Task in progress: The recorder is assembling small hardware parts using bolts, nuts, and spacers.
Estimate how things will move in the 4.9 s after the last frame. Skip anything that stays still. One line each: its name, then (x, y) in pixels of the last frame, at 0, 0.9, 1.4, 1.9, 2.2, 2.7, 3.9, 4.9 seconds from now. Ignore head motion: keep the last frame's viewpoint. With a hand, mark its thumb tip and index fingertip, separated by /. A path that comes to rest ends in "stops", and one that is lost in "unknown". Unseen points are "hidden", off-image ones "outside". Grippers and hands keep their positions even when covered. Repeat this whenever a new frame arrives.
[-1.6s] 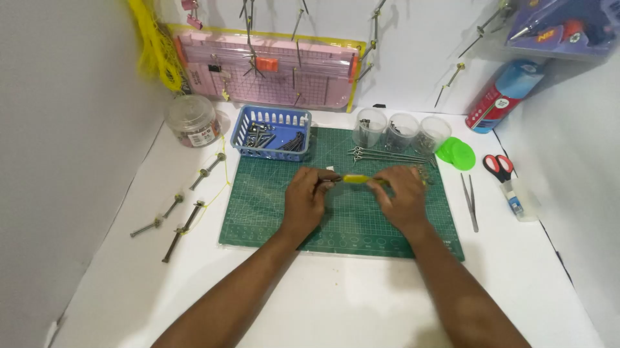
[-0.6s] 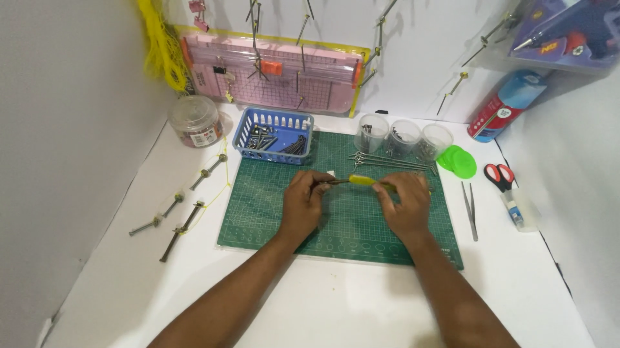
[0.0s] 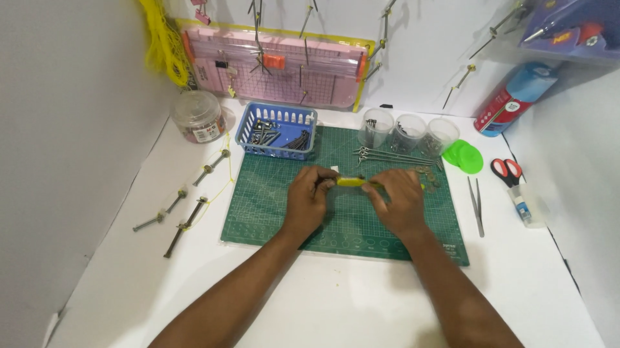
yellow toothbrush: (372, 183) (383, 177) (386, 178) (376, 182) (386, 179) (372, 182) (371, 184) (395, 172)
right hand: (363, 188)/(372, 183) (374, 180)/(382, 176) (379, 180)/(386, 178) (368, 185)/(376, 182) (377, 182)/(385, 179) (364, 186)/(371, 183) (362, 188)/(371, 185) (387, 176)/(393, 172)

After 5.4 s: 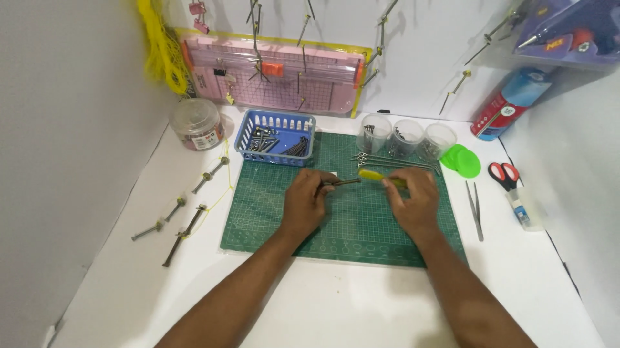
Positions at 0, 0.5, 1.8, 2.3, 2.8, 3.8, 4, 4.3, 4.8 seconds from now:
yellow toothbrush: (392, 180) (381, 185) (374, 191) (373, 188) (380, 185) (390, 183) (373, 190) stops
right hand: (386, 183)/(392, 177) (374, 189)/(380, 184) (368, 195)/(377, 190) (367, 192)/(374, 186) (374, 188)/(380, 183) (383, 187)/(389, 185) (365, 195)/(373, 188) stops

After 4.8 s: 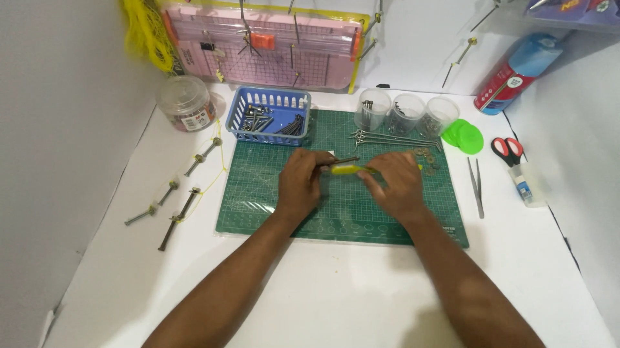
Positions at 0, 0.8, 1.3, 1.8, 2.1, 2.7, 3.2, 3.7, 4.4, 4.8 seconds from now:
yellow toothbrush: (367, 169) (369, 167) (393, 154) (392, 156) (390, 154) (369, 169) (372, 164) (386, 158) (376, 162) (377, 161)
right hand: (358, 175)/(368, 168) (361, 171)/(369, 165) (388, 157)/(394, 153) (385, 159)/(393, 155) (382, 159)/(389, 154) (360, 172)/(368, 167) (363, 167)/(371, 163) (376, 162)/(383, 158) (368, 166)/(375, 161) (368, 165)/(376, 160)

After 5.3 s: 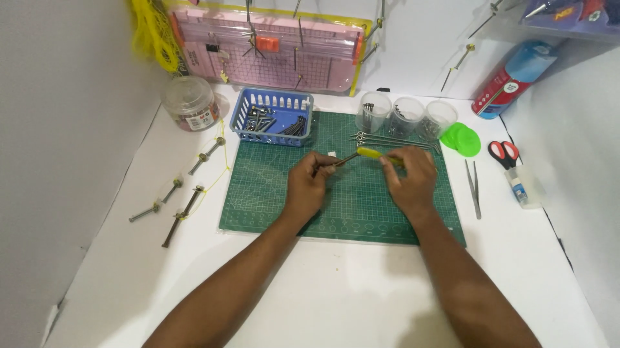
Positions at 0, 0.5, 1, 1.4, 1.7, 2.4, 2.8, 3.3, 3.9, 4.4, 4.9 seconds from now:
yellow toothbrush: (389, 159) (370, 173) (376, 166) (372, 168) (372, 172) (394, 159) (400, 158) (403, 156) (381, 176) (389, 170) (388, 169)
right hand: (382, 161)/(389, 157) (361, 178)/(370, 171) (368, 171)/(376, 165) (366, 172)/(374, 167) (365, 177)/(374, 170) (388, 162)/(395, 159) (393, 160)/(400, 157) (397, 157)/(404, 154) (359, 175)/(366, 162) (366, 173)/(372, 159) (364, 176)/(369, 159)

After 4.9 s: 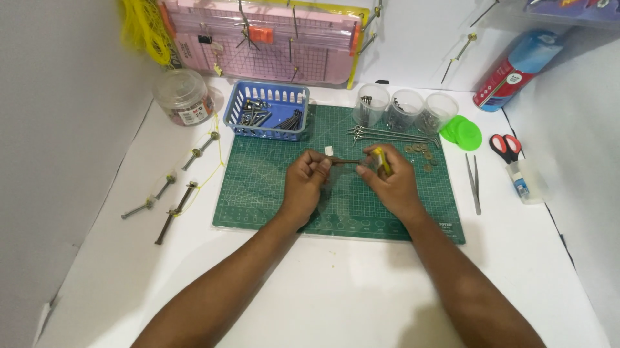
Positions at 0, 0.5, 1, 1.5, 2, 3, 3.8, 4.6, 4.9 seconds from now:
yellow toothbrush: (385, 164) (381, 165) (379, 171) (385, 168) (383, 170) (364, 162) (365, 166) (378, 161) (395, 151)
left hand: (329, 160)/(329, 166) (327, 159)/(329, 165) (334, 163)/(337, 168) (342, 173)/(347, 156) (341, 172)/(342, 164) (327, 159)/(328, 156) stops
right hand: (360, 171)/(365, 154) (356, 176)/(363, 156) (355, 175)/(359, 165) (363, 169)/(365, 165) (359, 174)/(362, 168) (364, 165)/(367, 160) (362, 167)/(368, 164) (377, 160)/(378, 160) (395, 152)/(396, 151)

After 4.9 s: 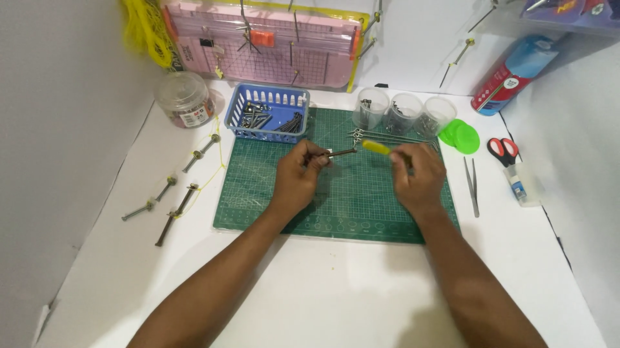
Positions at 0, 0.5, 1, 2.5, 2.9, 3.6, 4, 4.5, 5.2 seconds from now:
yellow toothbrush: (394, 154) (367, 166) (365, 161) (397, 151) (391, 153) (368, 166) (373, 166) (379, 161) (371, 171)
long rusty bolt: (336, 154) (336, 153) (332, 151) (330, 151) (318, 162) (338, 155) (337, 159) stops
left hand: (327, 157)/(325, 158) (327, 157)/(324, 159) (321, 155)/(321, 158) (315, 153)/(320, 155) (312, 150)/(322, 157) (328, 157)/(331, 156) (337, 163)/(338, 161) (333, 161)/(332, 169) (331, 169)/(328, 162)
right hand: (394, 154)/(396, 154) (364, 165)/(369, 163) (364, 161)/(367, 158) (395, 150)/(397, 148) (389, 153)/(390, 150) (369, 165)/(371, 162) (371, 166)/(373, 164) (378, 162)/(380, 155) (367, 176)/(372, 170)

